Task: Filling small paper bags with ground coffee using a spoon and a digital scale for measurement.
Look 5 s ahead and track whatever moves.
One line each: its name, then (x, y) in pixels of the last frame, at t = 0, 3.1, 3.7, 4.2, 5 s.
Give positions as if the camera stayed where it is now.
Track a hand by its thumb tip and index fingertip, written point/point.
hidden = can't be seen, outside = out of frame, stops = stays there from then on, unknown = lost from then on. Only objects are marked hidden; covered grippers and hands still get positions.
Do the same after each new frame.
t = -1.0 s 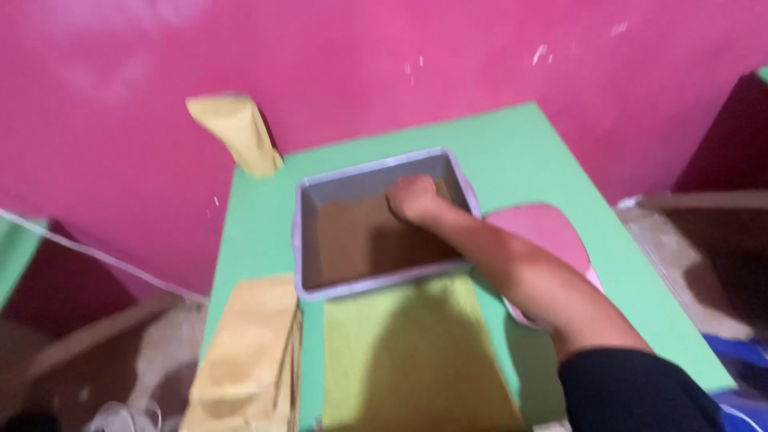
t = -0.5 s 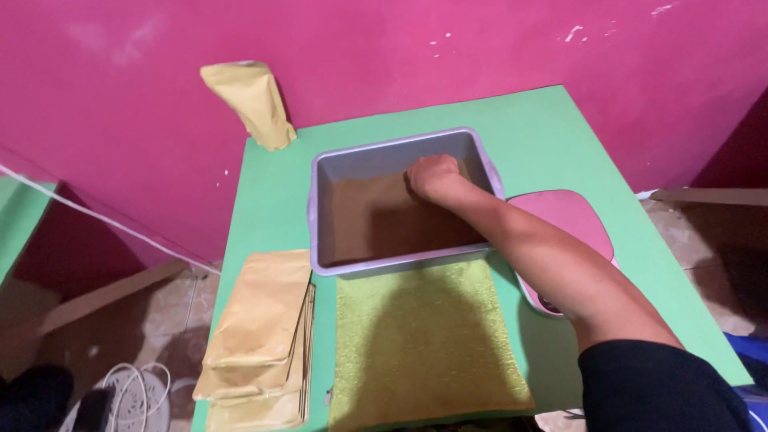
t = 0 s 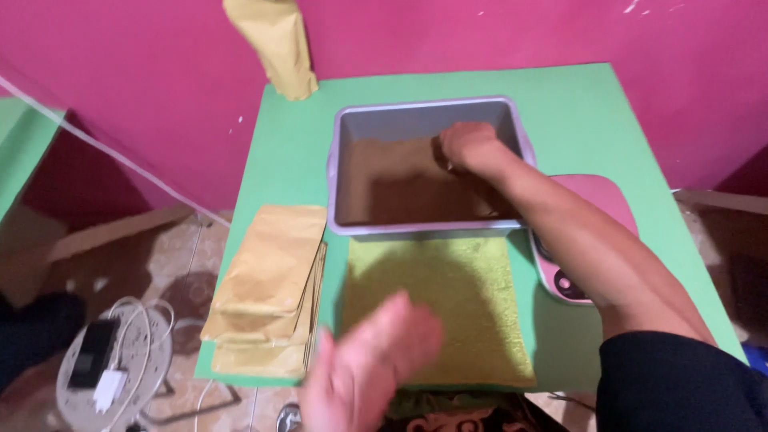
white plastic spoon: (450, 166) (461, 149) (414, 145) (392, 136) (369, 134)
left hand: (393, 358)/(432, 335) (42, 269)/(46, 281) (387, 69)/(385, 76) (388, 75)/(389, 86) (380, 74)/(388, 80)
right hand: (456, 163)/(450, 161) (470, 135)/(472, 145) (425, 135)/(427, 142) (400, 125)/(406, 139) (370, 124)/(375, 126)

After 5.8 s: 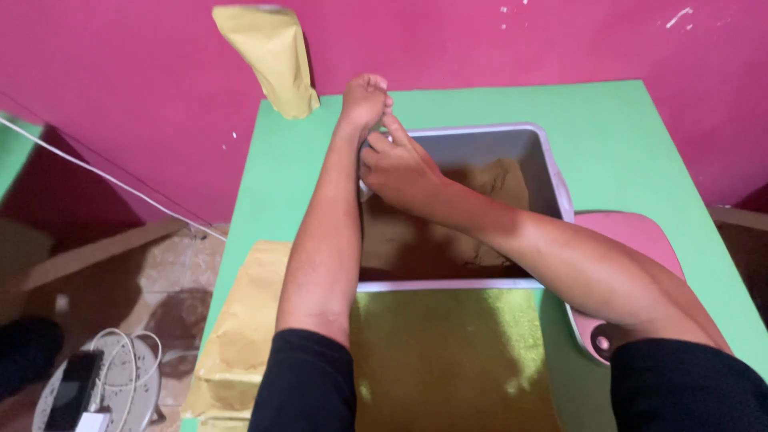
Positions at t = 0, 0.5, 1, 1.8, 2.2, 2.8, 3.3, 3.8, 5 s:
white plastic spoon: (370, 166) (369, 170) (374, 169) (380, 157) (387, 145) (377, 148) (381, 154) (379, 143) (498, 133)
left hand: (374, 90)/(386, 85) (370, 91)/(379, 78) (361, 76)/(364, 70) (362, 76)/(368, 72) (362, 76)/(368, 70) (364, 81)/(371, 72) (364, 78)/(371, 73) (366, 76)/(371, 73) (380, 82)/(386, 85)
right hand: (376, 162)/(380, 174) (369, 177)/(357, 190) (373, 172)/(379, 176) (379, 159)/(383, 165) (387, 154)/(388, 160) (379, 153)/(381, 162) (381, 157)/(382, 163) (382, 150)/(381, 158) (488, 157)/(497, 148)

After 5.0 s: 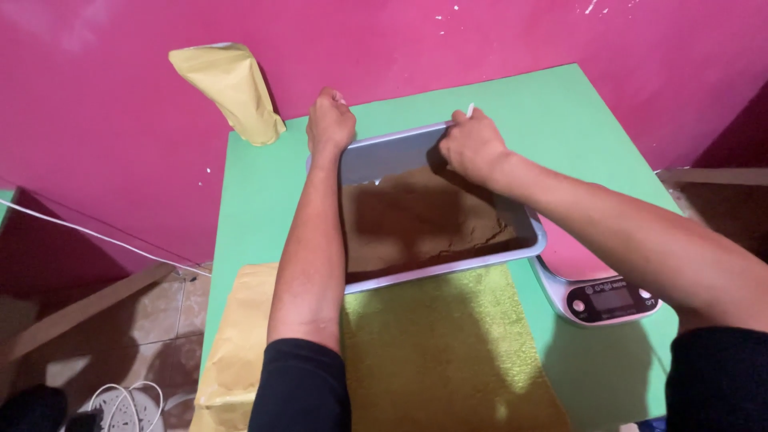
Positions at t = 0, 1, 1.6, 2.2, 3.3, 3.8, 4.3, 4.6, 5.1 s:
white plastic spoon: (458, 136) (452, 138) (416, 144) (414, 144) (426, 163) (444, 170) (466, 178) (480, 184) (477, 173)
right hand: (453, 159)/(460, 150) (440, 163)/(451, 159) (409, 170)/(408, 172) (410, 158)/(408, 156) (439, 168)/(439, 169) (477, 147)/(481, 150) (488, 193)/(488, 193) (476, 160)/(483, 166) (493, 198)/(488, 202)

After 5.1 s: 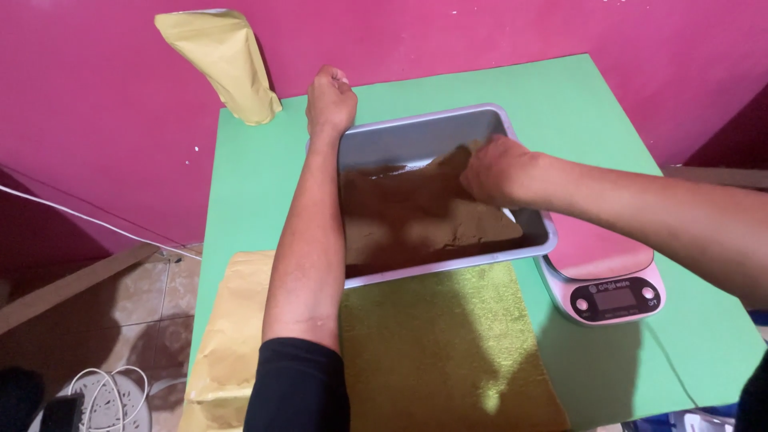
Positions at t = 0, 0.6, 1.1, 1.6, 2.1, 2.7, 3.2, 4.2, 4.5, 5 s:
white plastic spoon: (481, 160) (477, 147) (463, 141) (449, 135) (468, 162) (492, 172) (492, 184) (474, 200) (451, 196) (400, 222)
right hand: (496, 186)/(490, 190) (462, 157)/(455, 173) (464, 137)/(462, 152) (448, 145)/(452, 146) (458, 171)/(471, 175) (466, 171)/(488, 184) (483, 172)/(486, 189) (453, 188)/(468, 195) (430, 186)/(447, 193) (380, 212)/(395, 220)

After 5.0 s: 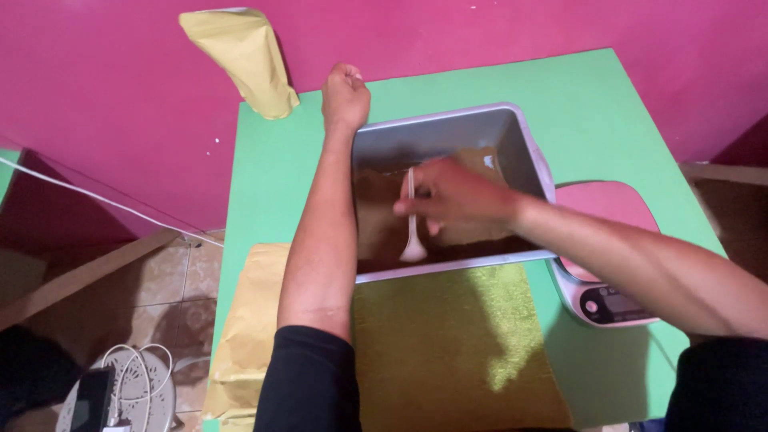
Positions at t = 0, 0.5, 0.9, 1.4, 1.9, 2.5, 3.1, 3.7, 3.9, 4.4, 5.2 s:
white plastic spoon: (413, 220) (390, 227) (377, 230) (370, 233) (379, 225) (453, 134) (472, 149) (381, 157) (389, 153) stops
left hand: (352, 85)/(360, 80) (351, 82)/(359, 78) (350, 81)/(358, 78) (347, 82)/(355, 74) (348, 79)/(355, 74) (359, 87)/(363, 84) (360, 84)/(362, 86) (348, 75)/(352, 76) (348, 78)/(353, 77) (349, 70)/(355, 82) (369, 87)/(364, 89)
right hand: (394, 209)/(409, 217) (375, 213)/(387, 217) (361, 215)/(375, 219) (369, 228)/(365, 231) (380, 230)/(379, 235) (462, 131)/(450, 135) (477, 154)/(473, 160) (379, 159)/(378, 167) (388, 147)/(385, 159) (389, 156)/(386, 164) (388, 161)/(394, 167)

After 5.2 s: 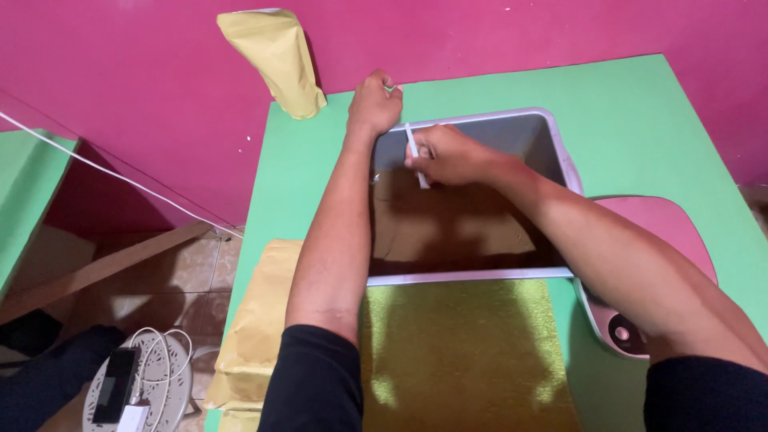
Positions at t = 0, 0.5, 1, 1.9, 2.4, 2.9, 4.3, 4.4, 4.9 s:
white plastic spoon: (415, 157) (412, 163) (444, 151) (447, 151) (428, 161) (429, 164) (425, 158) (420, 152) (406, 178)
right hand: (411, 162)/(416, 168) (409, 163)/(409, 159) (438, 138)/(438, 138) (437, 136)/(437, 134) (415, 162)/(420, 157) (419, 158)/(423, 158) (426, 162)/(427, 164) (417, 158)/(420, 158) (396, 178)/(403, 172)

